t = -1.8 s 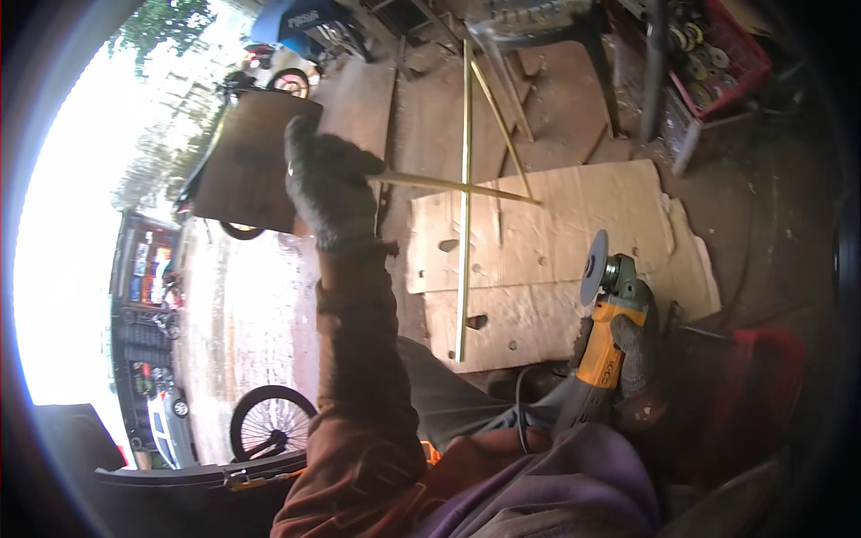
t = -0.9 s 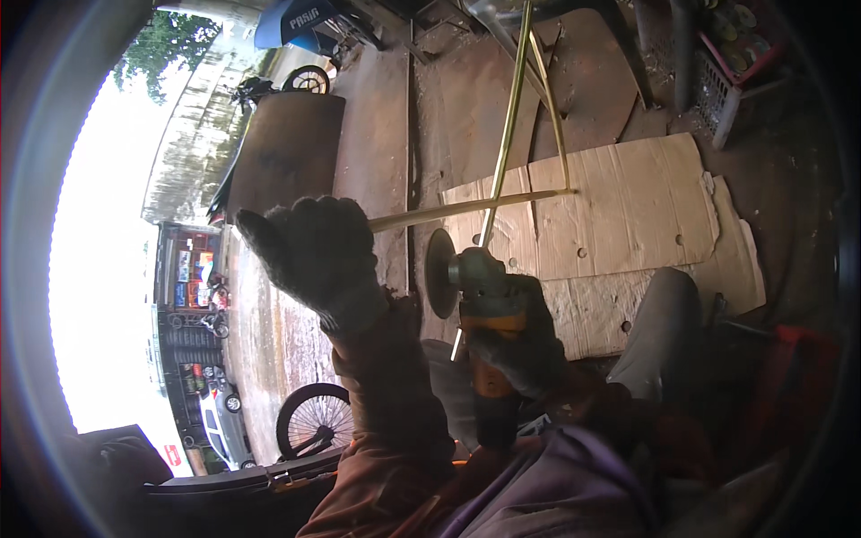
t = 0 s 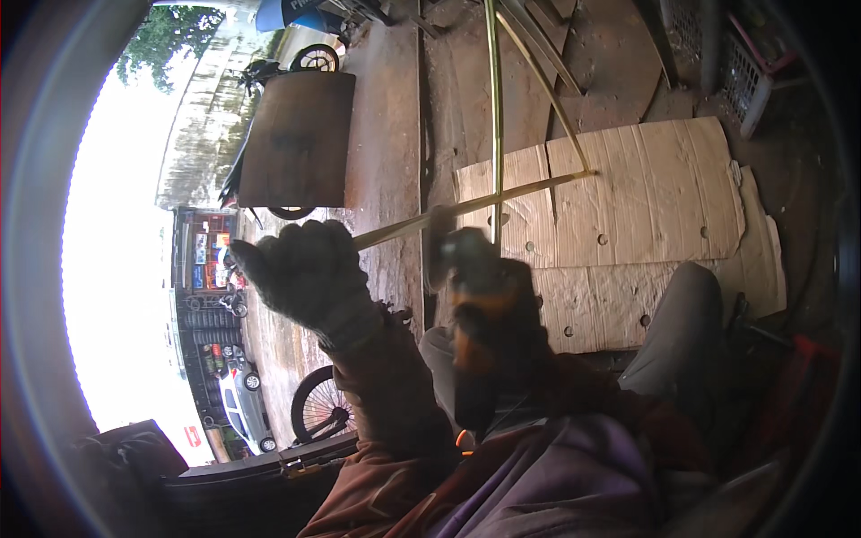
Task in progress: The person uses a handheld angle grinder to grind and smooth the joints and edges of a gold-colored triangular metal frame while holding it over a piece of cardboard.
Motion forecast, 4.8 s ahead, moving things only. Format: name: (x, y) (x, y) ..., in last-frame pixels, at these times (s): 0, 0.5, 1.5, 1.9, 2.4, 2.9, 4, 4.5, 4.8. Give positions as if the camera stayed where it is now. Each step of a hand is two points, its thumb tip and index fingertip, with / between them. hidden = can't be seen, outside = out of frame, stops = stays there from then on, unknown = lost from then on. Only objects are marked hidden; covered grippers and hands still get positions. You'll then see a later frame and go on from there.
orange and black angle grinder: (476, 320) (468, 322) (517, 313) (516, 316) (500, 328) (485, 354) (494, 330) (499, 338) (473, 353)
gold triangular metal frame: (498, 198) (498, 198) (507, 210) (499, 212) (493, 219) (489, 222) (500, 220) (500, 222) (493, 223)
left hand: (235, 246)/(284, 279) (241, 250)/(288, 282) (253, 272)/(304, 306) (255, 278)/(301, 309) (264, 291)/(311, 317) (275, 292)/(324, 318) (280, 293)/(313, 319) (278, 296)/(314, 311) (276, 287)/(316, 313)
right hand: (458, 312)/(475, 273) (458, 318)/(483, 269) (508, 302)/(523, 272) (497, 306)/(512, 274) (485, 324)/(504, 284) (469, 353)/(491, 308) (476, 330)/(502, 288) (486, 330)/(510, 291) (458, 353)/(483, 306)

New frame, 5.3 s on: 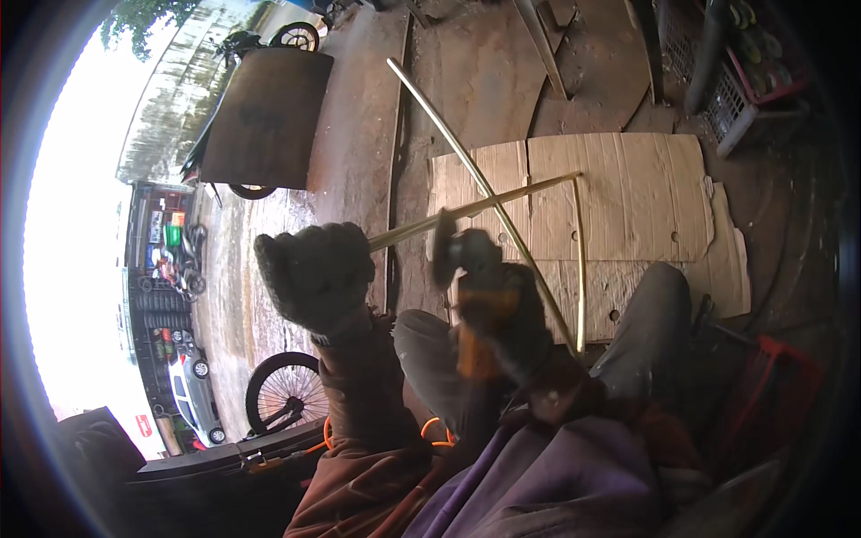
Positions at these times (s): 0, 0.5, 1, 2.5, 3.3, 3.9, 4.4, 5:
orange and black angle grinder: (479, 315) (488, 311) (476, 333) (496, 318) (487, 332) (501, 313) (504, 320) (534, 310)
gold triangular metal frame: (494, 200) (487, 202) (504, 202) (513, 197) (514, 201) (513, 197) (523, 193) (515, 183)
left hand: (260, 246)/(302, 282) (257, 254)/(295, 288) (255, 256)/(298, 293) (262, 235)/(330, 273) (241, 245)/(295, 286) (246, 248)/(288, 288) (269, 243)/(321, 266) (245, 199)/(301, 231)
right hand: (461, 309)/(469, 277) (475, 296)/(491, 264) (467, 317)/(483, 285) (484, 311)/(502, 270) (470, 320)/(495, 275) (483, 312)/(502, 268) (492, 323)/(514, 281) (525, 290)/(542, 262)

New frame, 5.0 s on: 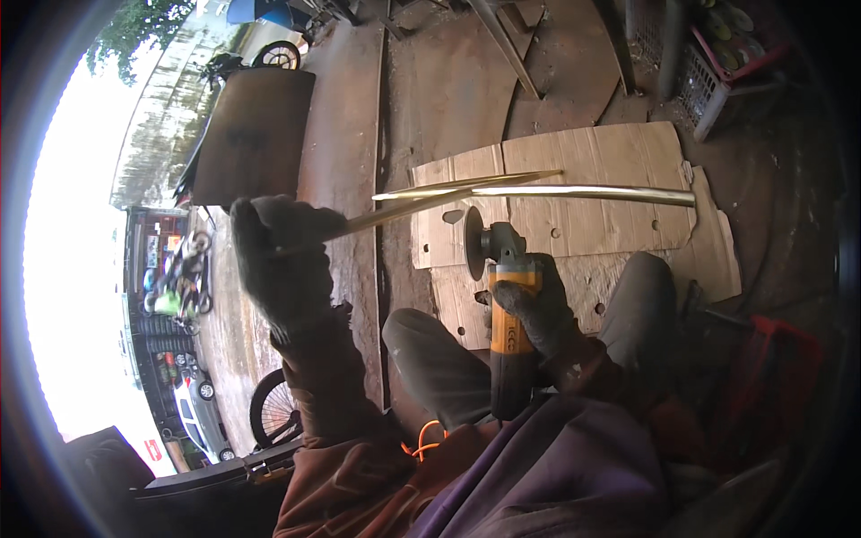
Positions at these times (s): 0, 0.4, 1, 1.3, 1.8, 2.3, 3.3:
orange and black angle grinder: (510, 309) (471, 328) (495, 314) (485, 324) (492, 313) (490, 312) (476, 319)
gold triangular metal frame: (471, 191) (472, 207) (484, 212) (493, 211) (500, 208) (499, 207) (478, 205)
left hand: (232, 224)/(282, 249) (236, 256)/(261, 229) (282, 283)/(269, 236) (299, 288)/(285, 241) (275, 288)/(285, 245) (271, 280)/(278, 235) (278, 259)/(280, 215)
right hand: (499, 290)/(516, 263) (453, 332)/(476, 285) (479, 302)/(491, 269) (473, 321)/(487, 287) (485, 303)/(506, 274) (485, 299)/(498, 274) (464, 317)/(486, 281)

